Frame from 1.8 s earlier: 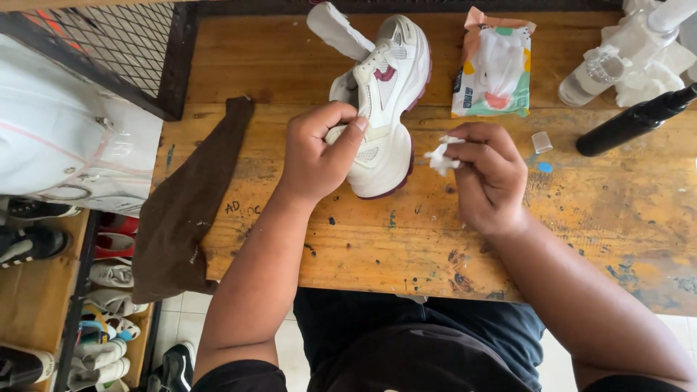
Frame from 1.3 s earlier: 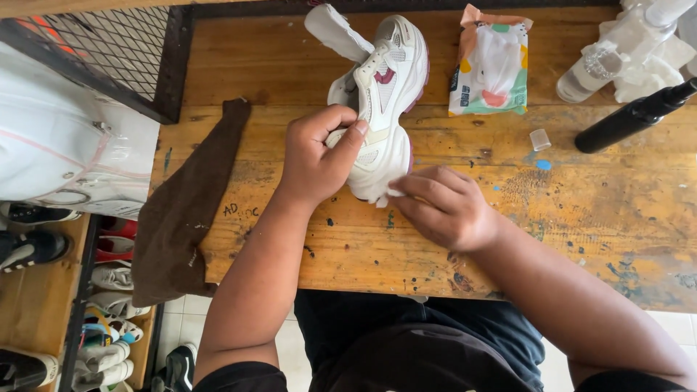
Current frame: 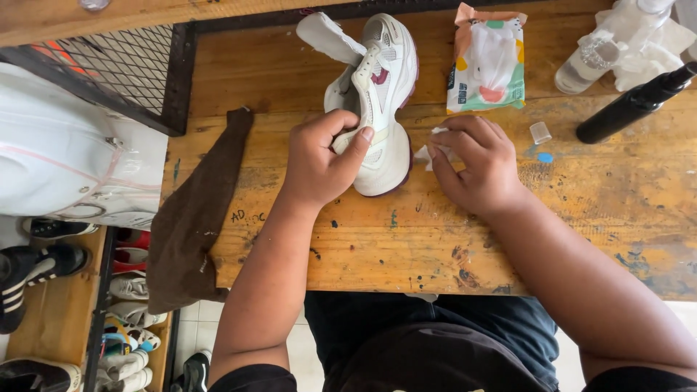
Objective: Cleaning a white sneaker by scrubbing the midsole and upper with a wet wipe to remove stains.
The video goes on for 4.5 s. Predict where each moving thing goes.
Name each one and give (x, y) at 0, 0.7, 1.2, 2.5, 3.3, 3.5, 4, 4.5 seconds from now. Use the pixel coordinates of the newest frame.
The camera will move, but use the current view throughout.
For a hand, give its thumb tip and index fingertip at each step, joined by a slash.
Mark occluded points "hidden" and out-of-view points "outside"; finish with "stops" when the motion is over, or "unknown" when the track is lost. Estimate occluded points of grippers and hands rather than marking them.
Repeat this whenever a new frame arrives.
crumpled white wet wipe: (431, 152) (417, 174) (411, 190) (407, 195) (410, 186) (408, 187) stops
left hand: (367, 125)/(362, 139) (379, 141)/(367, 135) (379, 143)/(369, 134) (377, 140)/(369, 134) (385, 154)/(376, 136) (383, 151)/(377, 135) stops
right hand: (434, 144)/(434, 138) (416, 167)/(415, 170) (415, 173)/(414, 177) (412, 182)/(408, 182) (415, 167)/(414, 168) (399, 179)/(399, 181) (400, 179)/(402, 179) (405, 171)/(408, 176)

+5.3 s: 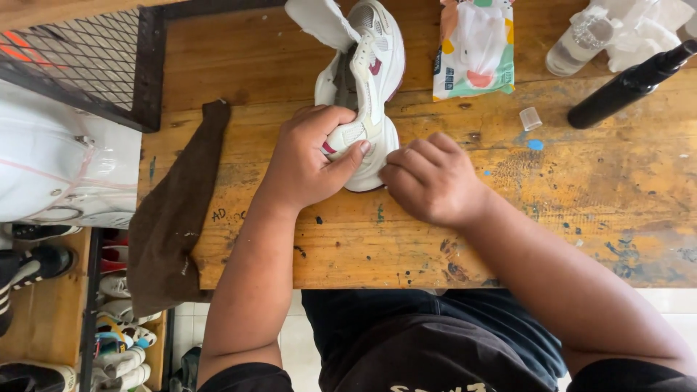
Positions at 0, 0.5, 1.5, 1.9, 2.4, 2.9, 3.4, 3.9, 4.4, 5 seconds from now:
crumpled white wet wipe: hidden hidden hidden (378, 195) (387, 187) (384, 188) (378, 194) (388, 187) (383, 190) (390, 184)
right hand: (385, 172)/(388, 176) (382, 171)/(381, 178) (379, 177)/(384, 179) (377, 179)/(384, 181) (387, 168)/(393, 169) (381, 176)/(389, 172) (378, 174)/(380, 179) (389, 163)/(396, 164) (381, 176)/(387, 174) (391, 162)/(396, 164)

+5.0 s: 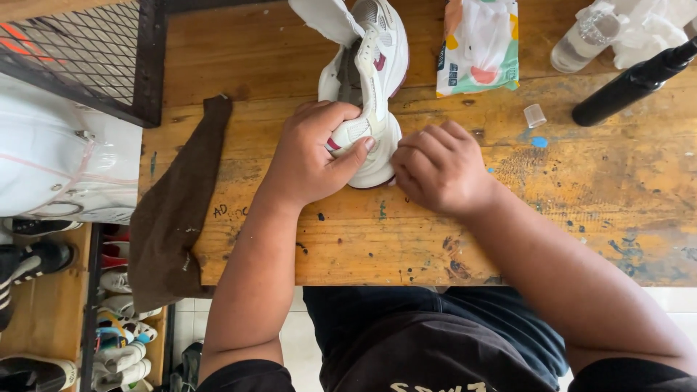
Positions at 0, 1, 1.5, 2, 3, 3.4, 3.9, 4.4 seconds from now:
white sneaker with maroon accents: (370, 91) (372, 92) (370, 92) (371, 91) (372, 92) (374, 93) (379, 101) (380, 104)
left hand: (366, 140)/(363, 124) (368, 141)/(365, 123) (367, 141)/(364, 123) (366, 140)/(363, 122) (367, 139)/(364, 125) (364, 141)/(362, 128) (364, 149)/(360, 140) (364, 151)/(363, 142)
right hand: (394, 158)/(399, 160) (383, 173)/(385, 175) (398, 154)/(403, 155) (388, 168)/(391, 170) (397, 154)/(401, 153) (400, 148)/(404, 147) (392, 166)/(397, 164) (388, 167)/(393, 166)

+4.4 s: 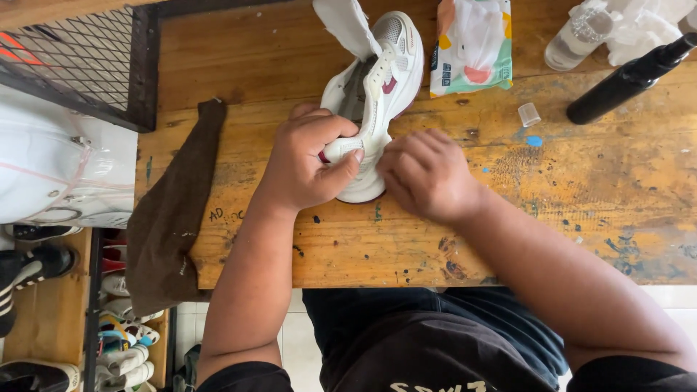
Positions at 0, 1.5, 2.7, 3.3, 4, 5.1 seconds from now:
white sneaker with maroon accents: (371, 107) (371, 110) (371, 109) (371, 109) (372, 112) (388, 116)
left hand: (356, 154)/(354, 145) (358, 153)/(356, 146) (360, 154)/(357, 149) (358, 153)/(357, 150) (355, 156)/(354, 150) (373, 164)/(381, 137)
right hand: (381, 170)/(385, 168) (391, 152)/(394, 153) (384, 167)/(389, 165) (378, 178)/(379, 174) (380, 172)/(385, 171) (414, 122)/(417, 127)

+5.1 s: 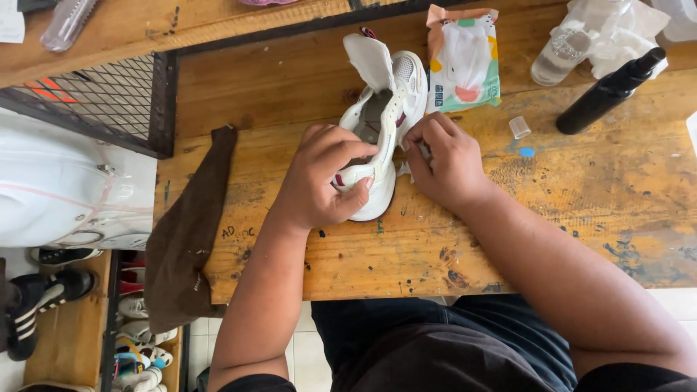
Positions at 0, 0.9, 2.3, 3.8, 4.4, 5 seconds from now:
left hand: (370, 179)/(375, 153) (375, 174)/(381, 148) (388, 158)/(360, 113) (401, 166)/(364, 173) (384, 153)/(366, 158) (382, 150)/(371, 151)
right hand: (409, 139)/(412, 143) (414, 137)/(418, 139) (401, 151)/(404, 150) (405, 164)/(406, 156) (400, 164)/(399, 158) (401, 162)/(400, 156)

